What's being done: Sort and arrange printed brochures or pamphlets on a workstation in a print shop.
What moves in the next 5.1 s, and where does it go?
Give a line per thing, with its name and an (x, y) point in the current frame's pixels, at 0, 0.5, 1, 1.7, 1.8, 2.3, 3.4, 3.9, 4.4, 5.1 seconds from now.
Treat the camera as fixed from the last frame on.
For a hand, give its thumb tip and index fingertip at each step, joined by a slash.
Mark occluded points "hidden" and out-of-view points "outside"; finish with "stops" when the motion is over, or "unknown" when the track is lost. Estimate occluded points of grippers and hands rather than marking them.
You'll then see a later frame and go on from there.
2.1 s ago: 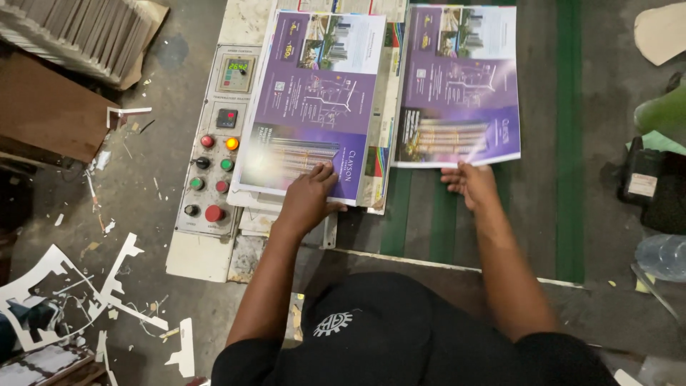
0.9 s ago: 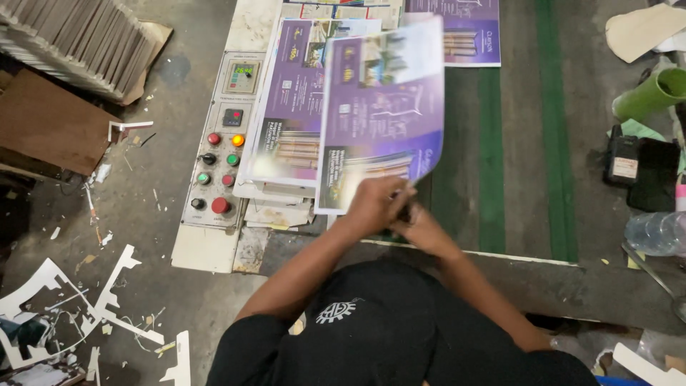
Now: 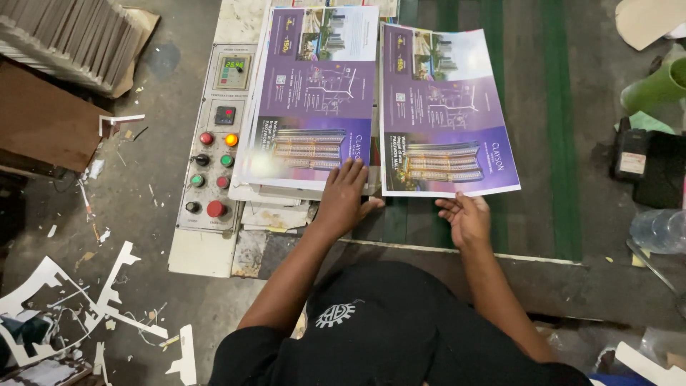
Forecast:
purple brochure sheet: (445, 109) (465, 78) (463, 11) outside outside hidden hidden hidden hidden hidden
purple brochure sheet: (316, 94) (316, 94) (335, 50) (369, 11) (387, 41) (465, 75) (454, 18) (454, 18) hidden hidden
purple brochure sheet: hidden hidden hidden (288, 69) (288, 69) (288, 69) (355, 116) (449, 116) (448, 101) (455, 43)
purple brochure sheet: hidden hidden hidden hidden hidden hidden (279, 108) (279, 108) (279, 108) (327, 54)
left hand: (380, 202)/(364, 168) (373, 192)/(363, 163) (368, 165)/(365, 169) (406, 143)/(407, 137) (426, 155)/(427, 148) (369, 184)/(359, 156) (401, 185)/(400, 182) (359, 190)/(347, 164) (338, 189)/(333, 178) (336, 182)/(325, 183)
right hand: (459, 192)/(455, 186) (473, 167)/(468, 162) (469, 83)/(462, 82) (401, 185)/(398, 162) (402, 196)/(400, 178) (480, 164)/(475, 164) (394, 213)/(395, 189) (478, 191)/(475, 186) (474, 179)/(469, 175) (465, 126)/(459, 126)

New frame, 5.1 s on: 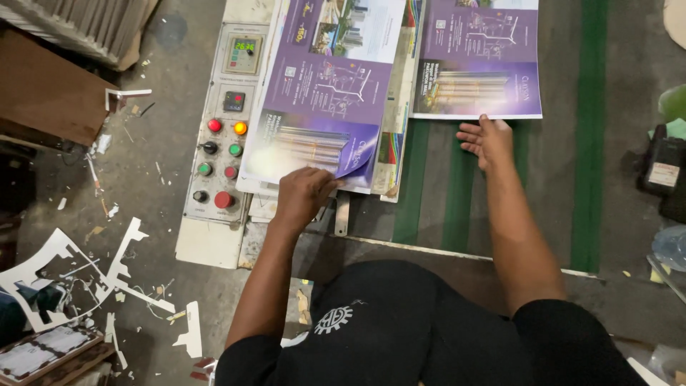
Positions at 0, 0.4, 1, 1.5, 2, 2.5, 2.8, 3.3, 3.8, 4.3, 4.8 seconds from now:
purple brochure sheet: (478, 39) (484, 62) (484, 62) hidden hidden hidden hidden hidden hidden hidden hidden
purple brochure sheet: (325, 91) (323, 124) (432, 120) (488, 120) (476, 54) (491, 38) (491, 38) (491, 38) hidden hidden hidden
purple brochure sheet: hidden hidden (316, 96) (316, 96) (323, 92) (350, 120) (375, 146) (423, 125) (481, 126) (492, 60) outside
purple brochure sheet: hidden hidden hidden hidden hidden (277, 123) (277, 123) (277, 123) (277, 123) (355, 59) (355, 55)
left hand: (341, 181)/(330, 182) (351, 184)/(352, 183) (393, 195)/(397, 183) (349, 189)/(340, 154) (344, 186)/(339, 164) (381, 184)/(379, 181) (422, 231)/(422, 207) (385, 208)/(380, 182) (347, 182)/(336, 157) (342, 167)/(339, 170) (342, 168)/(341, 159)
right hand: (482, 117)/(475, 117) (415, 182)/(415, 167) (468, 193)/(464, 188) (505, 193)/(504, 186) (479, 127)/(475, 125) (434, 192)/(428, 179) (443, 206)/(426, 195) (476, 191)/(471, 189) (511, 193)/(505, 191) (507, 147)/(499, 147) (501, 107)/(497, 102)

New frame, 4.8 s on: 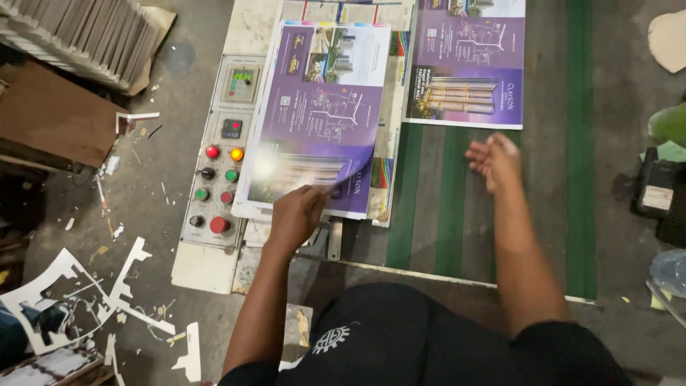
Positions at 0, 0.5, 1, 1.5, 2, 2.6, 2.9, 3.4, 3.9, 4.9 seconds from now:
purple brochure sheet: (319, 118) (359, 172) (469, 167) (460, 147) (464, 81) (465, 15) outside outside hidden hidden
purple brochure sheet: hidden (272, 172) (272, 172) (297, 172) (303, 162) (308, 124) (295, 89) (409, 123) (474, 107) (426, 33)
purple brochure sheet: hidden hidden hidden hidden hidden hidden (297, 169) (297, 169) (297, 169) (332, 167)
left hand: (328, 203)/(328, 194) (412, 251)/(411, 230) (337, 228)/(323, 191) (327, 214)/(330, 201) (329, 214)/(326, 214) (321, 213)/(324, 204) (304, 181)/(306, 172) (395, 228)/(398, 207) (338, 227)/(336, 210) (381, 226)/(379, 206)
right hand: (490, 140)/(487, 134) (423, 227)/(412, 218) (514, 236)/(512, 232) (489, 215)/(482, 212) (491, 144)/(484, 145) (488, 75)/(483, 75) (451, 122)/(451, 114) (454, 194)/(447, 189) (501, 177)/(493, 175) (461, 202)/(457, 195)

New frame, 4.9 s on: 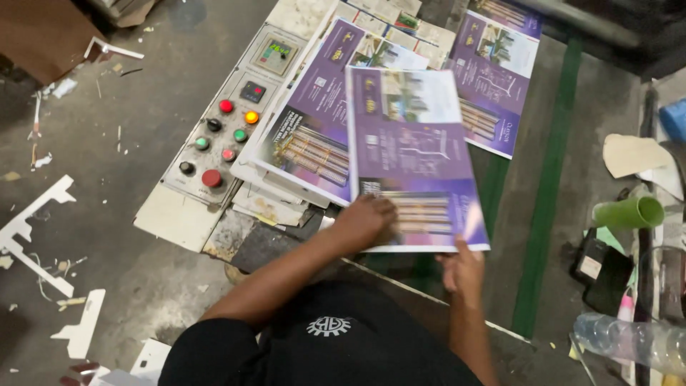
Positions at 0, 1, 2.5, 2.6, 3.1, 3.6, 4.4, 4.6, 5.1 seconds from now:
purple brochure sheet: (413, 157) (483, 170) (480, 74) (480, 74) hidden hidden hidden hidden hidden
purple brochure sheet: (322, 113) (364, 129) (483, 215) (484, 219) (476, 180) (480, 156) (480, 156) hidden hidden
purple brochure sheet: hidden hidden (361, 123) (361, 123) (361, 130) (369, 131) (459, 214) (485, 239) (482, 212)
left hand: (392, 234)/(394, 216) (345, 200)/(348, 197) (353, 217)/(351, 183) (349, 214)/(349, 187) (332, 198)/(337, 196) (341, 205)/(347, 199) (361, 213)/(361, 186) (359, 215)/(362, 185) (359, 203)/(362, 199)
right hand: (458, 236)/(454, 229) (489, 238)/(484, 233) (504, 304)/(506, 302) (505, 306)/(505, 304) (486, 260)/(482, 257) (454, 253)/(454, 244) (471, 294)/(468, 290) (484, 314)/(478, 312) (475, 275)/(470, 270)

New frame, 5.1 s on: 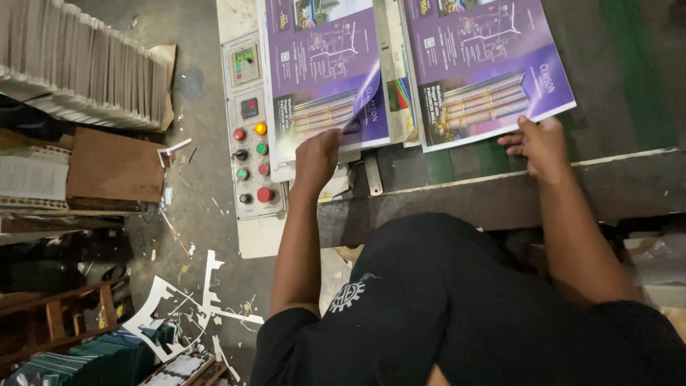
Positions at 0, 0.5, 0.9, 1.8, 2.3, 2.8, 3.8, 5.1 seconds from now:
purple brochure sheet: (482, 48) (481, 31) (481, 31) hidden hidden hidden hidden hidden
purple brochure sheet: (326, 62) (355, 79) (406, 93) (505, 94) (486, 42) (480, 18) hidden hidden
purple brochure sheet: hidden (306, 73) (306, 73) (343, 61) (330, 69) (372, 98) (498, 92) outside
purple brochure sheet: hidden hidden hidden hidden hidden (281, 70) (320, 60) (365, 92)
left hand: (339, 140)/(340, 134) (384, 161)/(382, 157) (429, 182)/(427, 169) (353, 137)/(353, 129) (341, 145)/(340, 143) (434, 186)/(433, 175) (325, 122)/(325, 118) (406, 157)/(404, 149)
right hand: (522, 117)/(517, 116) (468, 155)/(464, 146) (462, 163)/(454, 162) (563, 168)/(557, 164) (536, 124)/(534, 120) (451, 169)/(443, 168) (570, 171)/(566, 167) (466, 147)/(462, 148)

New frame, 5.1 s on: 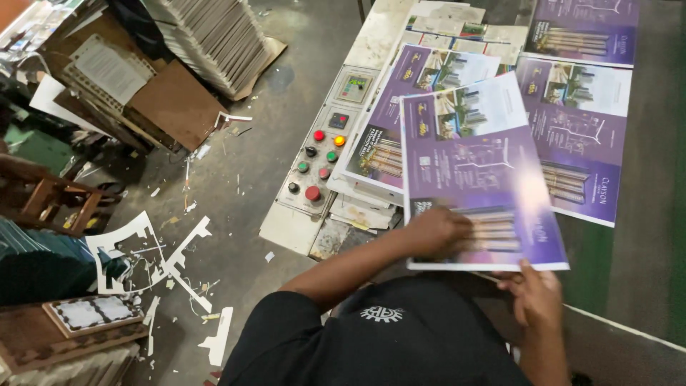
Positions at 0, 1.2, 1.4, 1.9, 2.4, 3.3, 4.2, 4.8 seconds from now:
purple brochure sheet: (477, 172) (575, 199) (573, 189) (577, 150) (577, 150) hidden hidden hidden
purple brochure sheet: (388, 116) (438, 132) (437, 136) (436, 140) (461, 165) (566, 226) (563, 160) (565, 116)
purple brochure sheet: hidden hidden hidden hidden (400, 116) (435, 126) (450, 129) (445, 126)
left hand: (472, 241)/(472, 233) (422, 184)/(424, 180) (421, 195)/(423, 190) (427, 211)/(429, 208) (479, 262)/(479, 254) (423, 188)/(425, 182) (430, 204)/(429, 200) (428, 204)/(428, 199)
right hand: (524, 261)/(518, 260) (580, 302)/(576, 298) (582, 284)/(576, 283) (567, 263)/(570, 254) (496, 257)/(487, 254) (598, 323)/(591, 320) (584, 238)/(579, 234) (587, 184)/(577, 181)

